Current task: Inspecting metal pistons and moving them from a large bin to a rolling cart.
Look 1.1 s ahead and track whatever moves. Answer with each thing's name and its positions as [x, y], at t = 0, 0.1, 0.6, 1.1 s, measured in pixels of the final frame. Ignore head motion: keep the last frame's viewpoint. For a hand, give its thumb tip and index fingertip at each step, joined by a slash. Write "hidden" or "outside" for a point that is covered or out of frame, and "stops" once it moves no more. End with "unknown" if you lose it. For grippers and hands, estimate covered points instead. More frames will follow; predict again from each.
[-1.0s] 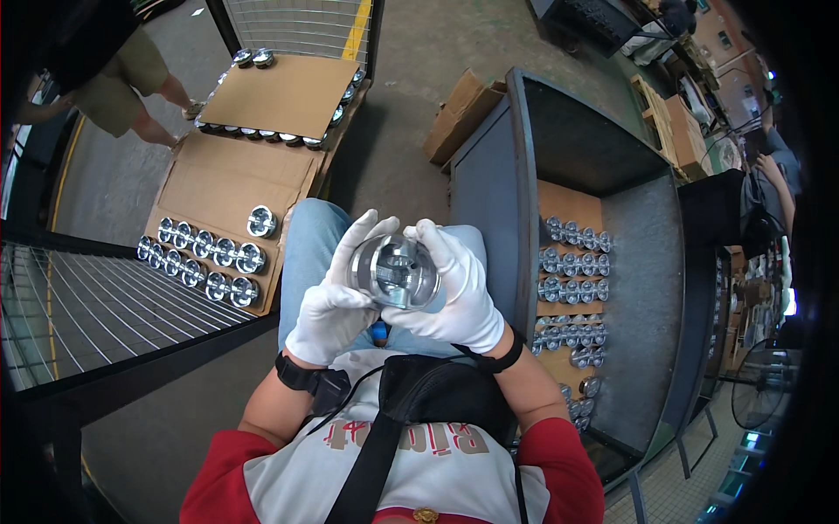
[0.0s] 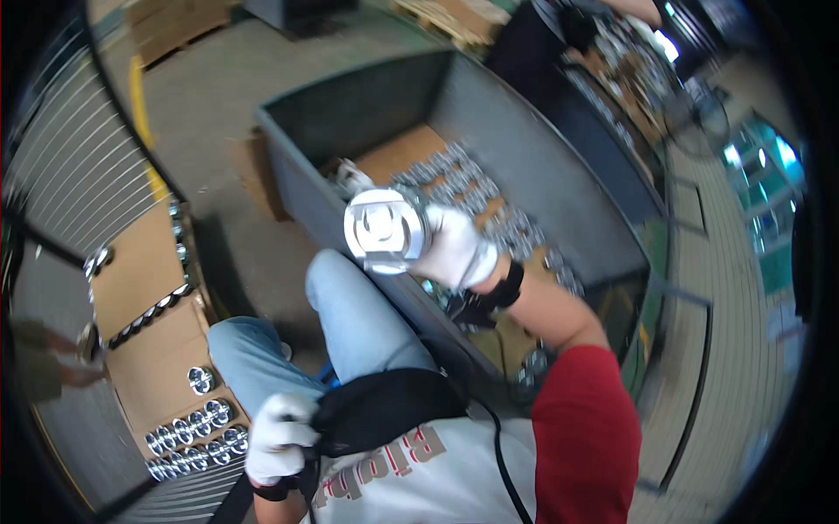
shiny metal piston: [387, 231] [429, 223] [493, 341] [440, 344]
left hand: [307, 451]/[310, 446] [276, 460]/[275, 450] [257, 507]/[258, 492] [273, 458]/[275, 448]
right hand: [403, 228]/[367, 206] [458, 232]/[426, 198] [489, 351]/[500, 338] [442, 352]/[446, 339]

